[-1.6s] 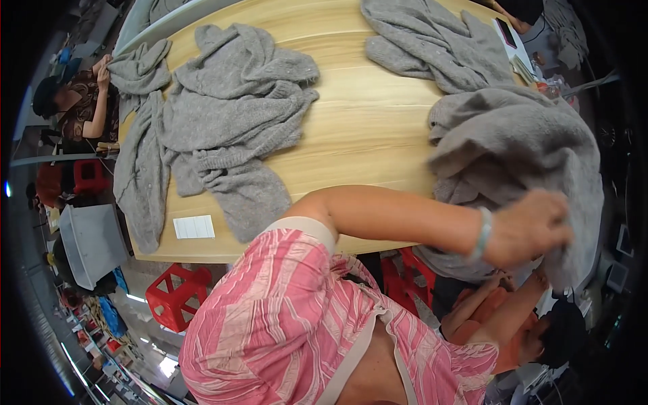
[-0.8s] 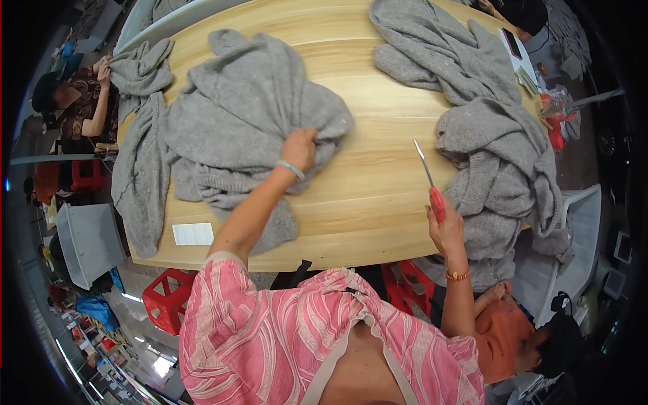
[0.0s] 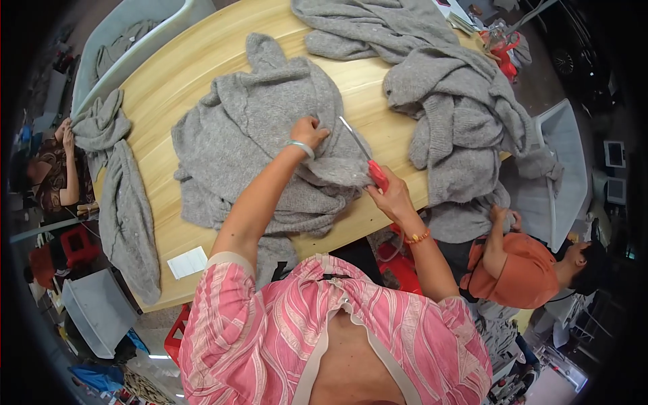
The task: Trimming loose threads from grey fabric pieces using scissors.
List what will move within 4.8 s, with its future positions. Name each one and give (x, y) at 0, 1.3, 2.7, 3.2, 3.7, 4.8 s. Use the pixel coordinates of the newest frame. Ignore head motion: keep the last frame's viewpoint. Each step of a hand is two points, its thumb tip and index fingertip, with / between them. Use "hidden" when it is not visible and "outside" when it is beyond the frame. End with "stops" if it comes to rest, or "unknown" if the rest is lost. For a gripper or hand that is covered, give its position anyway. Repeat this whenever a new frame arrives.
red-handled trimming tool: (374, 169) (314, 180) (346, 187) (344, 149) (340, 97) (320, 170)
grey knit cardigan: (265, 127) (249, 140) (259, 130) (286, 93) (192, 120) (226, 159)
left hand: (327, 130)/(316, 128) (242, 135)/(249, 135) (285, 134)/(285, 134) (280, 54)/(298, 48) unknown
right hand: (371, 187)/(373, 169) (323, 195)/(327, 185) (355, 200)/(359, 191) (303, 125)/(320, 96) (337, 124)/(338, 95) (324, 187)/(323, 169)

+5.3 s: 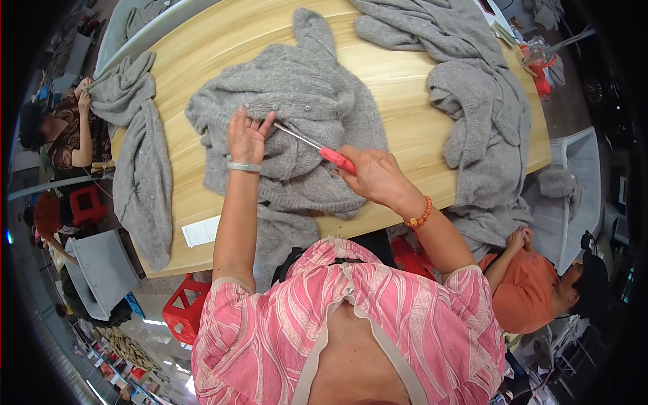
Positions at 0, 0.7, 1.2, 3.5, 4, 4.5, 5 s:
red-handled trimming tool: (331, 156) (346, 151) (378, 156) (356, 159) (308, 201) (373, 184) (406, 196)
grey knit cardigan: (273, 109) (279, 109) (284, 109) hidden (148, 188) stops
grey knit cardigan: (324, 187) (324, 187) (324, 187) (324, 187) (324, 187) (296, 155) (308, 164)
left hand: (247, 107)/(248, 104) (289, 111)/(286, 104) (327, 108)/(328, 101) unknown
right hand: (341, 170)/(347, 159) (355, 165)/(362, 158) (381, 169)/(387, 164) (354, 169)/(365, 164) (317, 212)/(322, 201) (376, 193)/(381, 186) (406, 204)/(413, 198)

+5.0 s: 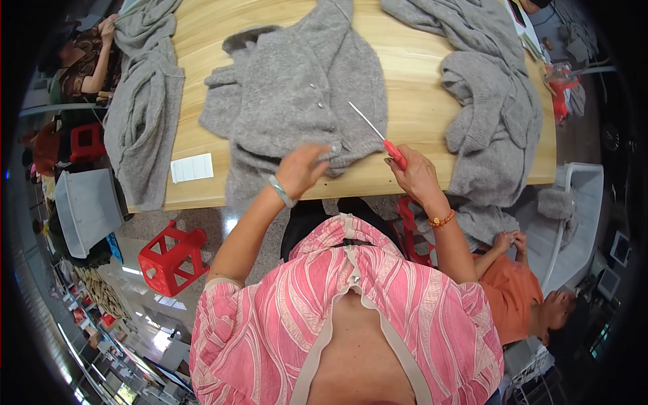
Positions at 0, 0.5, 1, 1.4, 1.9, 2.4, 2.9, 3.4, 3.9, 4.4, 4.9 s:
red-handled trimming tool: (392, 151) (374, 179) (346, 125) (372, 160) (364, 138) (362, 156) (408, 158) (386, 137) (401, 140) (389, 124) (377, 112)
grey knit cardigan: (296, 101) (292, 92) (292, 92) (292, 92) (292, 92) (292, 92) (287, 88) (284, 80) (291, 71) (283, 75) (274, 75)
left hand: (326, 173)/(329, 153) (331, 140)/(331, 115) (333, 139)/(332, 116) (333, 126)/(331, 103) (318, 95)/(309, 74) (318, 91)/(310, 70) (366, 125)/(367, 103) (337, 96)/(333, 91) (365, 86)/(355, 62) (334, 76)/(333, 70) (335, 75)/(333, 68)
right hand: (391, 160)/(400, 155) (377, 189)/(387, 182) (350, 138)/(359, 135) (373, 171)/(382, 168) (368, 148)/(376, 144) (369, 167)/(379, 164) (403, 165)/(411, 161) (385, 152)/(394, 151) (401, 150)/(409, 148) (391, 134)/(400, 134) (384, 124)/(392, 123)

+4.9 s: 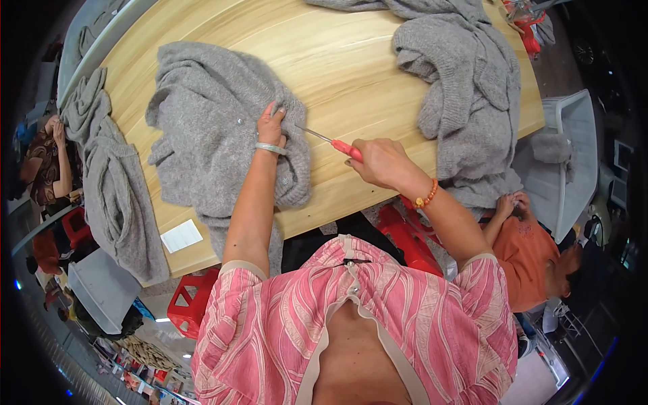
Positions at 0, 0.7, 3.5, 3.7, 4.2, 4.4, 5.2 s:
red-handled trimming tool: (342, 148) (349, 136) (417, 42) (492, 368) (494, 382) (367, 84) (341, 172)
grey knit cardigan: (225, 130) (226, 129) (286, 119) (342, 138) (300, 163) (182, 179) (139, 196)
left hand: (286, 107)/(282, 98) (290, 94)/(289, 94) (287, 284)/(138, 207) (373, 294)/(218, 191) (266, 361)/(196, 214) (103, 300)/(102, 248) unknown
right hand: (353, 161)/(362, 154) (355, 149)/(364, 145) (282, 215)/(248, 74) (376, 348)/(316, 256) (367, 399)/(329, 290) (325, 204)/(286, 116) (328, 194)/(329, 166)

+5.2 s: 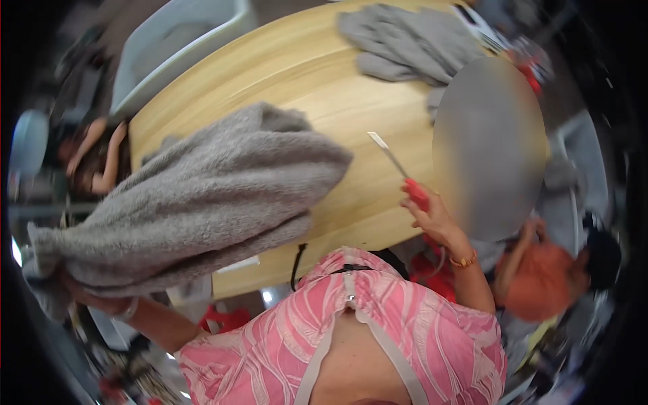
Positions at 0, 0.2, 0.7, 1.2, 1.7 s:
red-handled trimming tool: (414, 190) (392, 180) (413, 185) (454, 151) (503, 157)
grey knit cardigan: (202, 202) (162, 249) (159, 220) (153, 192) (153, 192)
right hand: (406, 204)/(404, 188) (388, 192)/(397, 186) (404, 195)/(413, 195) (452, 155)/(458, 162) (499, 157)/(500, 158)

